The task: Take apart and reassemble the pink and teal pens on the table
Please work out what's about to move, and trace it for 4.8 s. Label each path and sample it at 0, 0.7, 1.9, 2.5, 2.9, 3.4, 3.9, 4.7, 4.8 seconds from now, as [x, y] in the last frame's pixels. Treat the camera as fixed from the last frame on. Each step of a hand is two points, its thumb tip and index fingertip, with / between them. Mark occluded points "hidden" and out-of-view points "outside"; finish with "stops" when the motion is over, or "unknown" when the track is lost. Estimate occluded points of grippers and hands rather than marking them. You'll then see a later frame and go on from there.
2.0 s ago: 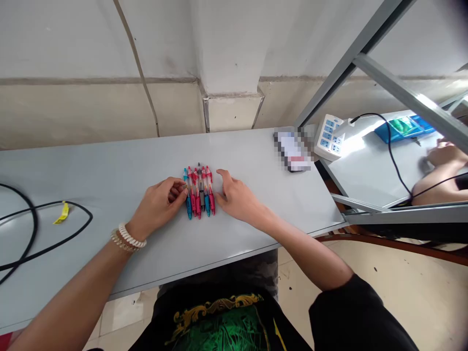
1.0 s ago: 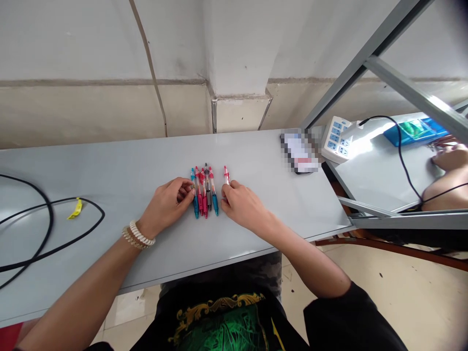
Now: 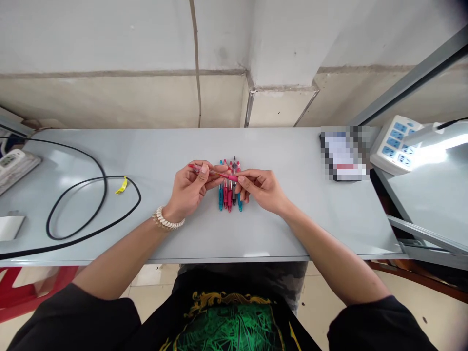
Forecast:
left hand: [209, 164]/[213, 169] [211, 165]/[211, 169] [204, 158]/[204, 165] [203, 158]/[208, 164] [214, 167]/[212, 173] [209, 164]/[207, 170] [209, 164]/[208, 170] [190, 153]/[208, 167] [194, 155]/[207, 167]
right hand: [238, 176]/[232, 184] [234, 184]/[234, 177] [247, 179]/[228, 175] [243, 184]/[225, 180] [241, 184]/[232, 186] [236, 182]/[234, 173] [238, 184]/[231, 178] [233, 188]/[229, 185] [235, 190]/[229, 186]

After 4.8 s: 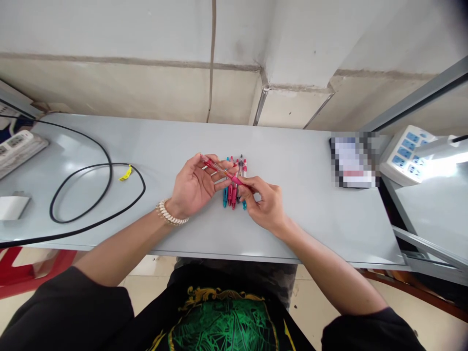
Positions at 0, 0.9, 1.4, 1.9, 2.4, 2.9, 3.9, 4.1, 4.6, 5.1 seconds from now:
pink pen: [224, 173] [285, 156] [291, 157] stops
pen with teal grip and pink top: [245, 177] [245, 177] [245, 177] [228, 179] [213, 184] [220, 177] [226, 172] [242, 167] [225, 175] [224, 171]
left hand: [204, 149]/[215, 162] [221, 165]/[216, 165] [225, 173]/[219, 172] [201, 149]/[223, 166] [187, 150]/[201, 181] [218, 161]/[225, 173] [211, 158]/[211, 163] [204, 155]/[206, 159] [213, 160]/[211, 162] [210, 158]/[206, 161]
right hand: [241, 188]/[236, 183] [285, 164]/[290, 167] [246, 199]/[244, 202] [242, 196]/[242, 194] [228, 202]/[229, 199] [242, 189]/[238, 192] [256, 182]/[236, 176] [263, 178]/[247, 171] [253, 190]/[230, 183] [256, 186]/[237, 180]

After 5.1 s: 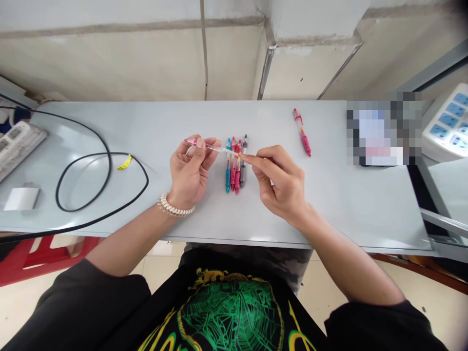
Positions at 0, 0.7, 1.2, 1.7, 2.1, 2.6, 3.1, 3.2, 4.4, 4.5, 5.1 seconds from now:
pen with teal grip and pink top: [221, 150] [218, 154] [219, 156] [200, 162] [202, 166] [219, 171] [284, 135] [291, 133] [300, 135] stops
gray pen: [244, 162] [244, 162] [244, 162] [244, 162] [244, 162] [244, 162] [244, 162] [244, 162] [264, 143] [245, 154] [220, 156]
left hand: [206, 138]/[203, 142] [214, 143]/[209, 145] [216, 147]/[211, 147] [160, 121]/[191, 165] [168, 125]/[189, 166] [192, 137]/[199, 166] [221, 155]/[222, 149] [223, 156]/[223, 150] [232, 159]/[227, 156] [227, 153]/[228, 144] [210, 141]/[207, 147]
right hand: [260, 167]/[237, 160] [246, 164]/[242, 157] [244, 161]/[250, 185] [230, 178]/[233, 179] [227, 185]/[230, 174] [227, 190]/[224, 176] [289, 146]/[286, 147] [288, 145]/[285, 143] [266, 162]/[266, 162] [252, 171]/[254, 168] [241, 169]/[236, 159]

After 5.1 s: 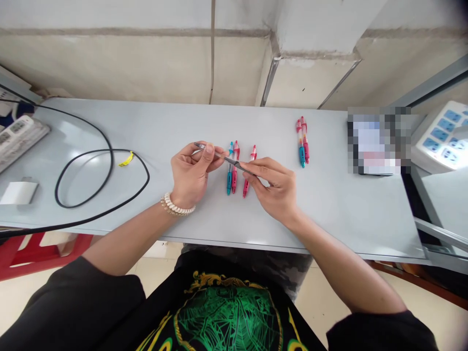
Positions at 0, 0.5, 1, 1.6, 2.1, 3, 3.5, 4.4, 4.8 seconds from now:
gray pen: [225, 159] [224, 157] [225, 156] [228, 153] [228, 155] [236, 159] [232, 160] stops
left hand: [216, 144]/[212, 150] [214, 144]/[212, 149] [214, 144]/[212, 150] [206, 135]/[208, 146] [207, 136]/[212, 146] [215, 143]/[215, 151] stops
right hand: [244, 172]/[240, 163] [243, 176]/[243, 165] [242, 178]/[240, 172] [265, 168]/[241, 157] [262, 172]/[239, 161] [249, 172]/[245, 160] [250, 173]/[242, 166] [248, 168]/[243, 161] [246, 174]/[244, 162]

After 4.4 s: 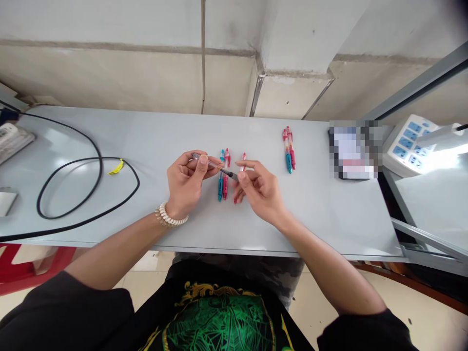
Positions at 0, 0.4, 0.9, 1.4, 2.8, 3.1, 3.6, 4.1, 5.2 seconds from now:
gray pen: [217, 167] [218, 167] [218, 168] [216, 167] [175, 169] [175, 169] [176, 168] [208, 177] [283, 152]
left hand: [208, 154]/[207, 157] [204, 152]/[204, 157] [208, 155]/[208, 158] [206, 153]/[205, 157] [141, 128]/[159, 150] [132, 130]/[159, 151] [127, 134]/[162, 150] [180, 148]/[200, 164] [224, 172]/[217, 166]
right hand: [237, 175]/[233, 168] [235, 181]/[234, 170] [237, 178]/[230, 178] [236, 179]/[229, 184] [256, 158]/[251, 169] [253, 159]/[250, 171] [247, 164]/[245, 174] [223, 198]/[219, 186] [243, 180]/[245, 183]

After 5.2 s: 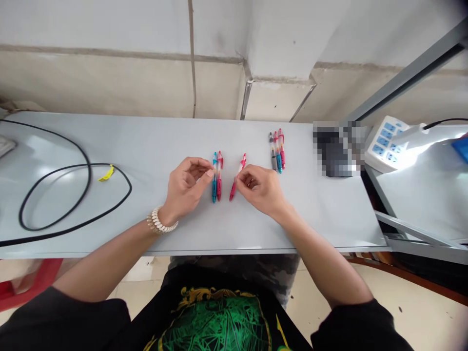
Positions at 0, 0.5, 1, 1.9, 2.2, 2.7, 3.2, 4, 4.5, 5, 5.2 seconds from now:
pink pen: [238, 177] [234, 165] [206, 170] [210, 168] [212, 168] [214, 165] [215, 167] [214, 165] [214, 166] [209, 166] [210, 168]
left hand: [216, 173]/[209, 168] [219, 172]/[210, 167] [207, 162]/[197, 164] [205, 160]/[196, 162] [206, 159]/[199, 162] [203, 155]/[198, 159] [207, 156]/[201, 159] [206, 156]/[198, 162] [197, 150]/[198, 157] [192, 150]/[191, 157] [195, 151]/[193, 159]
right hand: [236, 180]/[238, 184] [236, 182]/[235, 182] [226, 179]/[221, 187] [225, 179]/[223, 174] [224, 179]/[220, 175] [223, 181]/[222, 163] [223, 179]/[217, 171] [237, 175]/[224, 168] [245, 170]/[228, 168] [244, 177]/[223, 168] [242, 181]/[218, 169]

